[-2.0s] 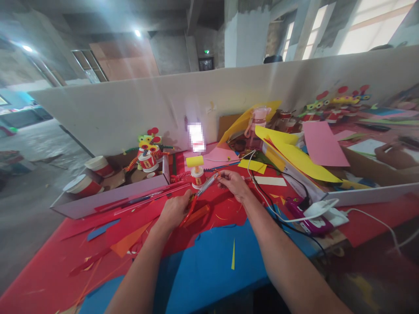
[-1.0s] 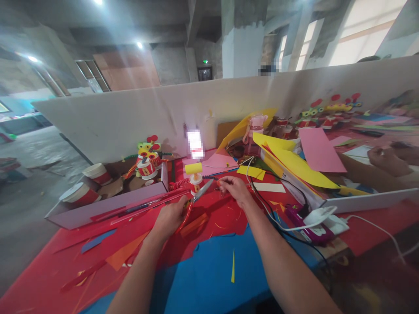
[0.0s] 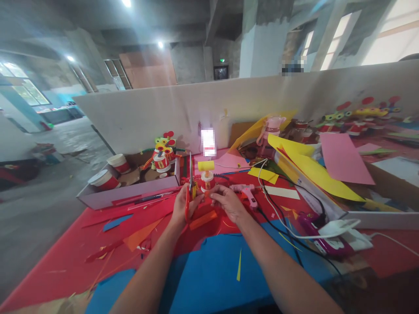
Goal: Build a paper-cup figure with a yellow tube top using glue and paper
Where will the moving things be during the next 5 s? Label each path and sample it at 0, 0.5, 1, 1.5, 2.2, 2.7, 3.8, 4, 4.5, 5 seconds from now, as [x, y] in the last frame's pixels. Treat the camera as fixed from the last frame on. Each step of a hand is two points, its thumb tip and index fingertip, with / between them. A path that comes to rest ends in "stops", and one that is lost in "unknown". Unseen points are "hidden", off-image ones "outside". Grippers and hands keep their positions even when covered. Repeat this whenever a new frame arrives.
scissors with red and yellow handles: [191, 187] [191, 185] [191, 185] [190, 185] [209, 195] stops
small orange paper piece: [207, 193] [207, 193] [207, 192] [211, 191] [224, 182] stops
left hand: [205, 195]/[196, 192] [205, 195]/[197, 192] [205, 194]/[196, 191] [204, 193]/[195, 191] [209, 203]/[205, 198] [207, 203]/[204, 197] [205, 204]/[203, 196] [204, 204]/[203, 197] [202, 206]/[203, 196] [199, 206]/[202, 197]
right hand: [209, 195]/[212, 194] [209, 189]/[209, 193] [207, 195]/[210, 196] [215, 184]/[210, 192] [227, 177]/[229, 179] [224, 180]/[226, 180] stops

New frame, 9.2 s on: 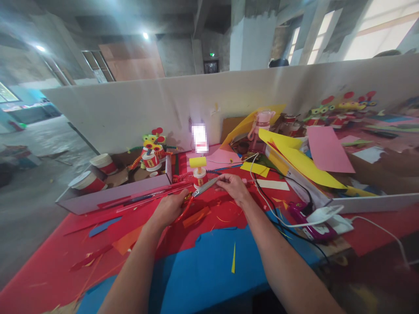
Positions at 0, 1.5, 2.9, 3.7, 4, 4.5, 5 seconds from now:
scissors with red and yellow handles: [194, 194] hidden [185, 207] stops
small orange paper piece: [217, 181] [224, 182] [213, 184] [218, 185] [215, 200] [218, 206] [212, 210]
right hand: [214, 182]/[215, 181] [225, 178]/[224, 179] [214, 184]/[215, 183] [217, 183]/[218, 185] [213, 199]/[216, 201] [224, 203]/[223, 205] [223, 215]/[213, 212]

